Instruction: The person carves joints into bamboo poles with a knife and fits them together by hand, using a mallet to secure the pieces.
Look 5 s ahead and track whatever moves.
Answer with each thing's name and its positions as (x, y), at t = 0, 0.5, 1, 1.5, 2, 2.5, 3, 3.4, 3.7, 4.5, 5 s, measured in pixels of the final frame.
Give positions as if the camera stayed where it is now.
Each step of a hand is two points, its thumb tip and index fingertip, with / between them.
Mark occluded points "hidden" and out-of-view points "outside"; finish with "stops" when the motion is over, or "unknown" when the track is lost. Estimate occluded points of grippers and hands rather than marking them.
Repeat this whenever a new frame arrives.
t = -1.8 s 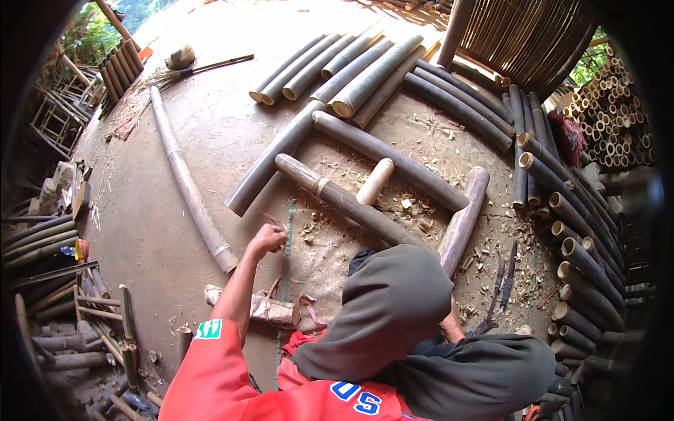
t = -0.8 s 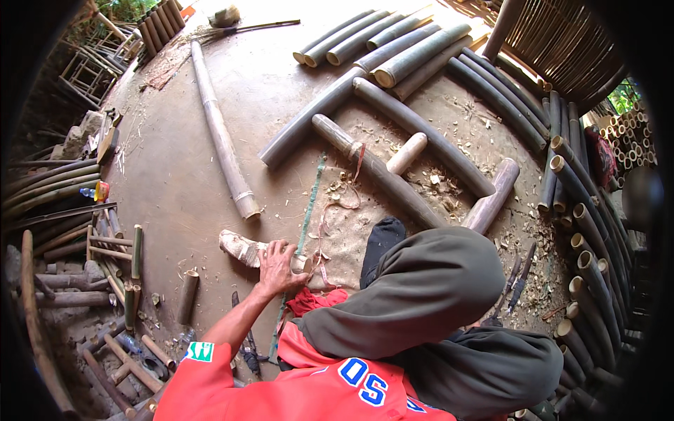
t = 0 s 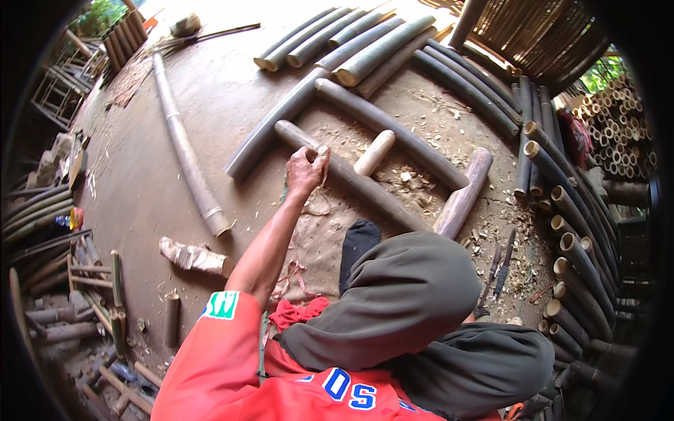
pink measuring string: (312, 205) (255, 166) (330, 249) (427, 250) (416, 265) (417, 265) (413, 269) (413, 270) (413, 270) (414, 269) (407, 271)
left hand: (322, 163)/(313, 157) (231, 87)/(229, 90) (457, 247)/(451, 245) (393, 266)/(398, 238) (378, 276)/(375, 278) (381, 314)/(375, 309) (376, 321)/(365, 304) (375, 322)/(365, 304) (375, 322)/(366, 305) (375, 322)/(365, 306) (447, 229)/(435, 220)
right hand: (441, 288)/(448, 280) (445, 293)/(445, 289) (467, 253)/(457, 248) (484, 246)/(481, 241) (492, 237)/(489, 232) (461, 209)/(460, 209) (454, 211)/(457, 210) (454, 213)/(457, 210) (454, 213)/(457, 210) (451, 212)/(474, 203) (449, 213)/(474, 204)

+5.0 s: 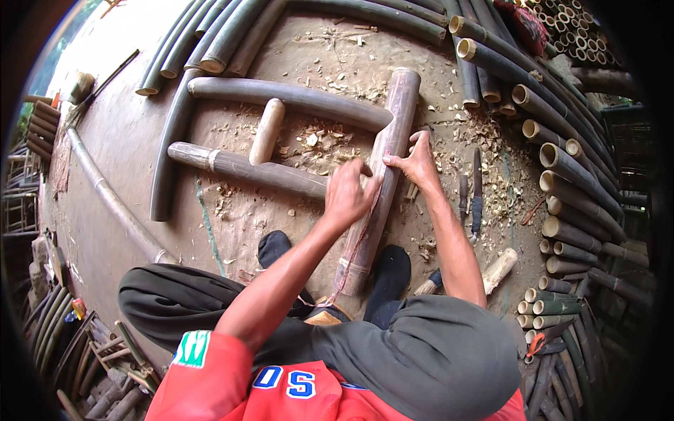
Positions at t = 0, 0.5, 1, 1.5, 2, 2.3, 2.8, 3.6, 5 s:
pink measuring string: (358, 240) (367, 225) (358, 237) (362, 235) (356, 239) (353, 242) (342, 226) (155, 185) (155, 185)
thin carving knife: (463, 198) (464, 187) (487, 191) stops
curved-blade knife: (433, 282) (433, 282) (456, 280) (448, 190) (420, 155) (468, 178) (438, 237) (446, 236) (446, 236)
left hand: (380, 185)/(365, 178) (380, 174)/(370, 164) (379, 175)/(385, 157) (382, 178)/(388, 159) (382, 177)/(389, 158) (379, 173)/(374, 151) (340, 148)/(335, 138) (251, 154)/(239, 142) (212, 198)/(214, 208)
right hand: (384, 159)/(414, 138) (455, 192)/(463, 196) (462, 271)/(471, 267) (444, 194)/(439, 193) (417, 166)/(428, 167) (446, 183)/(453, 187) (431, 252)/(440, 239) (392, 198)/(407, 191) (469, 230)/(480, 226)

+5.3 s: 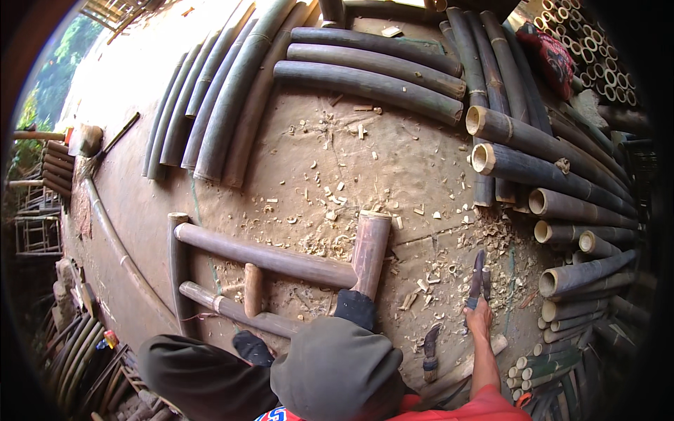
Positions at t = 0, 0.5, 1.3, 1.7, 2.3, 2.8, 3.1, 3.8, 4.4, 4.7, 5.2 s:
long knife with dark handle: (476, 282) (477, 281) (416, 248) (424, 233) (446, 243) (438, 242) (443, 252) stops
gray-brown bamboo pole: hidden hidden hidden hidden (599, 297) (599, 297) (599, 297) (597, 292) (582, 304) (547, 313) (508, 305)
left hand: (235, 334)/(241, 333) (219, 265)/(229, 249) (347, 212)/(383, 217) (341, 197)/(377, 190) (379, 236)/(379, 209) (371, 231)/(370, 206) (372, 230)/(372, 207) (371, 229)/(369, 204) (404, 254)/(408, 211) (424, 310)/(433, 269) (353, 295)/(366, 239)
right hand: (466, 310)/(476, 303) (466, 305)/(474, 300) (427, 259)/(429, 256) (439, 241)/(438, 239) (445, 261)/(452, 251) (443, 250)/(455, 246) (518, 278)/(519, 278) (542, 281)/(543, 285) (508, 303)/(503, 307) (395, 299)/(402, 293) (422, 296)/(421, 278)

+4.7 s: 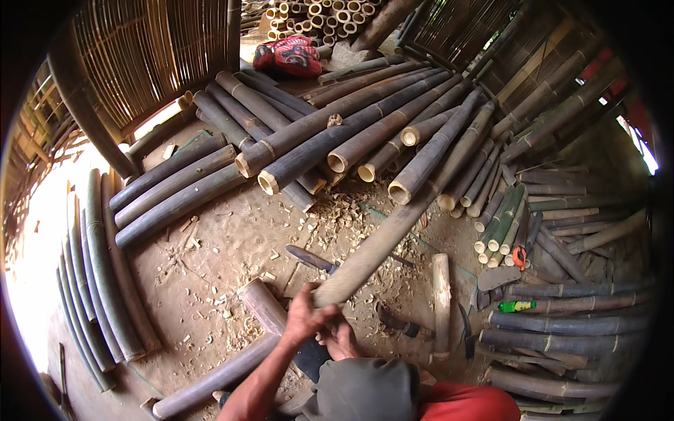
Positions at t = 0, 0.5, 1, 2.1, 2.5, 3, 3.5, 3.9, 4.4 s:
long knife with dark handle: (319, 262) (319, 262) (319, 262) (314, 269) (293, 282) (300, 279) stops
long pale bamboo pole: outside outside outside outside outside outside (154, 391) (166, 366) (176, 367)
gray-brown bamboo pole: (413, 210) (351, 245) (418, 209) hidden hidden hidden hidden hidden hidden
left hand: (338, 310)/(318, 281) (281, 348)/(250, 307) (291, 329)/(277, 293) outside outside outside (223, 381)/(224, 354) (239, 404)/(232, 390) outside
right hand: (323, 324)/(324, 316) (322, 303)/(315, 294) (357, 273)/(355, 270) (340, 274)/(338, 271) (298, 286)/(297, 279) (266, 316)/(261, 306) (225, 333)/(232, 335) (267, 290)/(251, 266) (320, 260)/(297, 232)

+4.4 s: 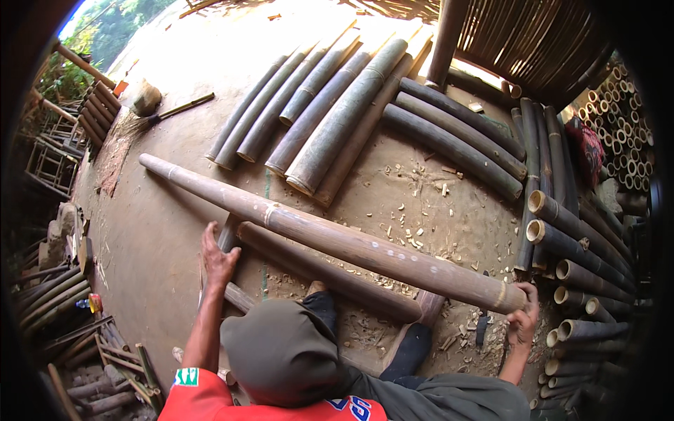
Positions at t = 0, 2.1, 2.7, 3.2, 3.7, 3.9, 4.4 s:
long knife with dark handle: (481, 326) (481, 326) (481, 324) (495, 291) (480, 290) stops
long pale bamboo pole: (321, 234) (568, 208) (596, 238) (553, 304) (518, 303) (517, 300) (525, 302)
right hand: (514, 316)/(521, 284) (447, 293)/(468, 260) (477, 322)/(491, 312) (464, 322)/(476, 311) (454, 329)/(465, 318) stops

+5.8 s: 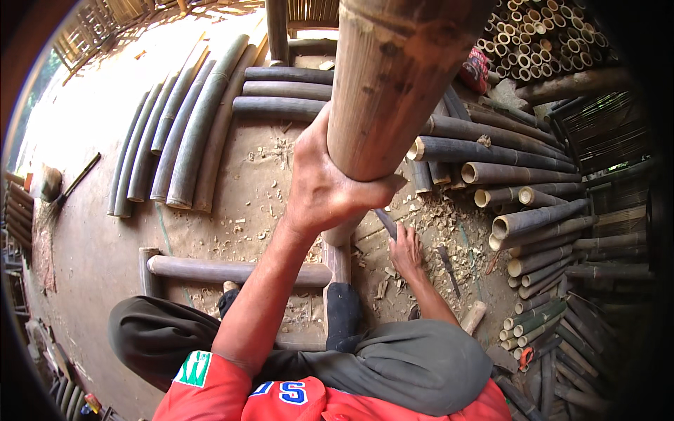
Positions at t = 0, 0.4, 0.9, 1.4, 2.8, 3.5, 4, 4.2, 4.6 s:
long knife with dark handle: (391, 227) (425, 232) (425, 232) (425, 232) (352, 199) (294, 172) (312, 208) stops
long pale bamboo pole: (384, 95) (465, 125) (503, 178) (448, 188) (494, 174) stops
wooden club mallet: (473, 317) (473, 317) (473, 317) (473, 317) (473, 317) (462, 312) (397, 225) (390, 219) (390, 229)
left hand: (394, 184)/(373, 119) (422, 231)/(397, 137) (313, 261)/(322, 204) (237, 282)/(234, 240) (347, 232)/(349, 224) (280, 192)/(278, 188) (306, 212)/(280, 214) (306, 213)/(281, 215) (307, 216)/(285, 220)
right hand: (392, 240)/(400, 223) (488, 206)/(490, 131) (527, 182)/(516, 146) (458, 189)/(444, 175) (418, 287)/(428, 278) (445, 347)/(458, 333) (412, 270)/(411, 244) (405, 259)/(408, 228) (402, 268)/(404, 240)

